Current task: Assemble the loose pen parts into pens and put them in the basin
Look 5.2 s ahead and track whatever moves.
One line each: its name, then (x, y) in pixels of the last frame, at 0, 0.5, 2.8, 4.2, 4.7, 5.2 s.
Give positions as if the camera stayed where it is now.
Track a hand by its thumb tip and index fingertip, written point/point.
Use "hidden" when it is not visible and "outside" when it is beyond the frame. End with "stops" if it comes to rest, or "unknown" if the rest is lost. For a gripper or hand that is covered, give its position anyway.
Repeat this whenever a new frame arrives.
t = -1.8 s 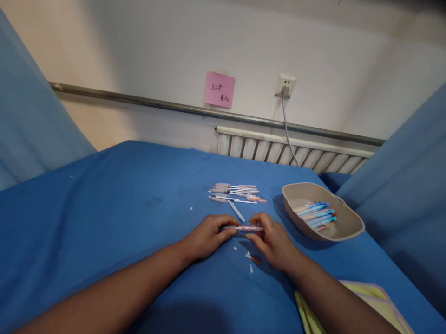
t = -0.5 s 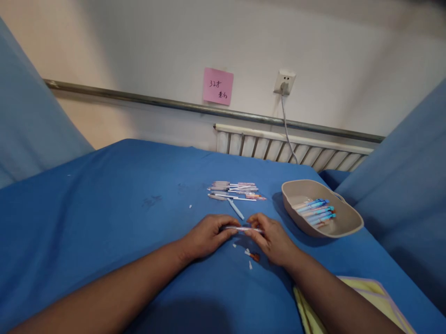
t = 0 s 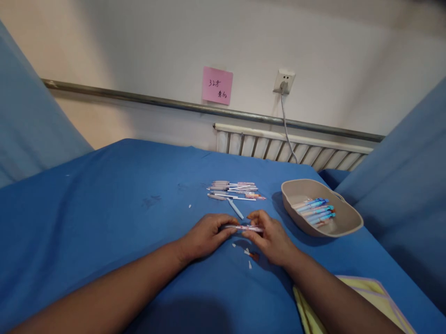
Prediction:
brown pen clicker cap: (254, 256) (254, 256) (254, 256) (254, 256) (254, 256) (233, 240)
left hand: (237, 229)/(243, 229) (237, 228)/(242, 229) (319, 201)/(309, 201) (219, 192)/(225, 191) (186, 227)/(188, 222) (212, 214)/(214, 212)
right hand: (247, 230)/(248, 224) (248, 227)/(251, 234) (249, 215)/(246, 210) (238, 201)/(238, 197) (269, 264)/(268, 253) (239, 239)/(241, 232)

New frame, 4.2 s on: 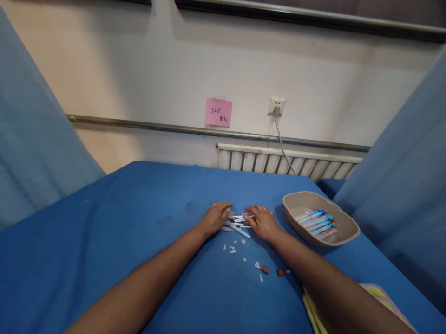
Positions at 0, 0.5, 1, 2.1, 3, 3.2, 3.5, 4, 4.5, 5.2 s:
white pen refill: hidden hidden hidden hidden (249, 226) (250, 226) (254, 230) (255, 223) (255, 220) (260, 225)
grey pen grip section: hidden hidden hidden hidden hidden hidden hidden (227, 223) (227, 228) (231, 232)
brown pen clicker cap: (264, 269) (264, 269) (246, 252) (249, 240) stops
brown pen clicker cap: (281, 273) (279, 268) hidden (244, 243) stops
left hand: (229, 208)/(234, 206) (202, 243)/(203, 238) (225, 229)/(226, 227) (241, 239)/(237, 244) (230, 235)/(229, 234) (232, 231)/(230, 233) (233, 230)/(231, 234) (234, 230)/(232, 234) (228, 224)/(229, 227) (235, 232)/(234, 230)
right hand: (247, 215)/(246, 211) (281, 275)/(279, 264) (251, 251)/(253, 245) (255, 238)/(255, 243) (263, 232)/(258, 230) (265, 231)/(257, 225) (263, 235)/(257, 231) (265, 235)/(261, 237) (266, 226)/(264, 231) (274, 221)/(271, 224)

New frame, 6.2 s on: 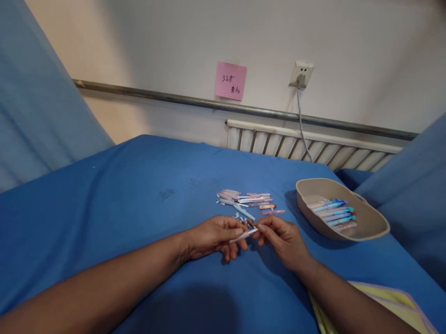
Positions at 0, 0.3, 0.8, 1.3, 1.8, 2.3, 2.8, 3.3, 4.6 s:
white pen refill: (248, 233) (249, 236) (241, 210) (236, 204) (236, 206) (243, 210) (247, 227) (247, 226) hidden
grey pen grip section: (238, 238) (238, 246) (231, 221) (228, 216) (227, 217) (232, 217) (233, 227) (232, 226) (237, 234)
pink pen barrel: (275, 212) (275, 212) (272, 211) (272, 211) (267, 217) (266, 218) (265, 225) (265, 225) (263, 233)
left hand: (245, 232)/(252, 237) (248, 237)/(254, 241) (238, 217)/(242, 216) (235, 209)/(237, 210) (233, 210)/(237, 213) (238, 216)/(240, 216) (245, 230)/(248, 227) (243, 230)/(251, 228) (246, 239)/(252, 237)
right hand: (259, 227)/(255, 231) (258, 224)/(258, 225) (282, 201)/(279, 208) (274, 213)/(271, 209) (272, 219)/(268, 219) (268, 211)/(266, 218) (262, 219)/(266, 227) (261, 222)/(266, 230) (255, 230)/(257, 236)

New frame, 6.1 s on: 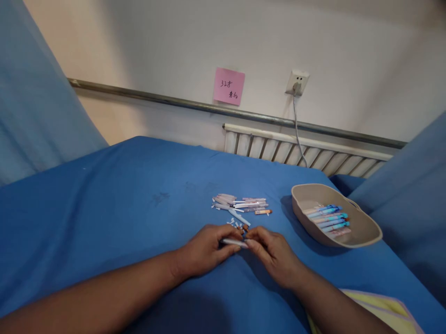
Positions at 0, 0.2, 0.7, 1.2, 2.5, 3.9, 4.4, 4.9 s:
grey pen grip section: (232, 242) (231, 241) (234, 243) (228, 236) (246, 237) hidden hidden hidden
pink pen barrel: (250, 247) (248, 245) (251, 249) (247, 240) (261, 220) hidden hidden hidden
left hand: (240, 248)/(244, 245) (241, 248)/(244, 246) (241, 251)/(245, 250) (239, 237)/(243, 236) (251, 245)/(247, 244) (349, 221)/(344, 222) unknown
right hand: (248, 246)/(249, 247) (249, 246)/(251, 250) (247, 250)/(247, 257) (250, 240)/(252, 246) (263, 213)/(261, 222) unknown

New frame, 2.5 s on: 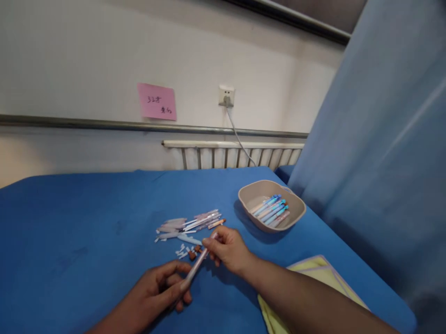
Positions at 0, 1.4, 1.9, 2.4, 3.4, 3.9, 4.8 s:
white pen refill: hidden hidden hidden hidden hidden (181, 244) (210, 243)
left hand: (195, 283)/(197, 280) (286, 214)/(283, 215) unknown

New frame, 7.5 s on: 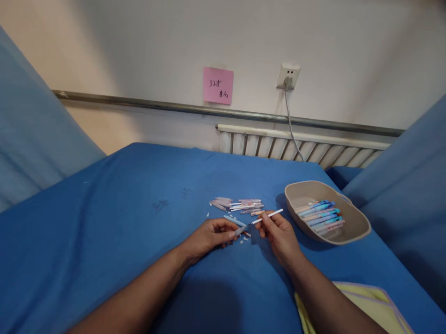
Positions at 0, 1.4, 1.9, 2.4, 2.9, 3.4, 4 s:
white pen refill: (267, 216) (247, 234) (237, 223) (223, 208) stops
grey pen grip section: (237, 232) (233, 252) (222, 241) (214, 226) (212, 225) (211, 225) (212, 220)
light blue pen barrel: (236, 221) (236, 221) (236, 221) (236, 221) (236, 220) (254, 210) (248, 227)
left hand: (238, 235)/(241, 233) (244, 246)/(246, 247) (235, 228)/(240, 231) (223, 214)/(226, 211) stops
right hand: (264, 215)/(258, 219) (253, 222)/(252, 228) (247, 230)/(244, 230) (250, 229)/(245, 226) (247, 226)/(239, 220) (257, 219)/(252, 215) (260, 218)/(254, 212)

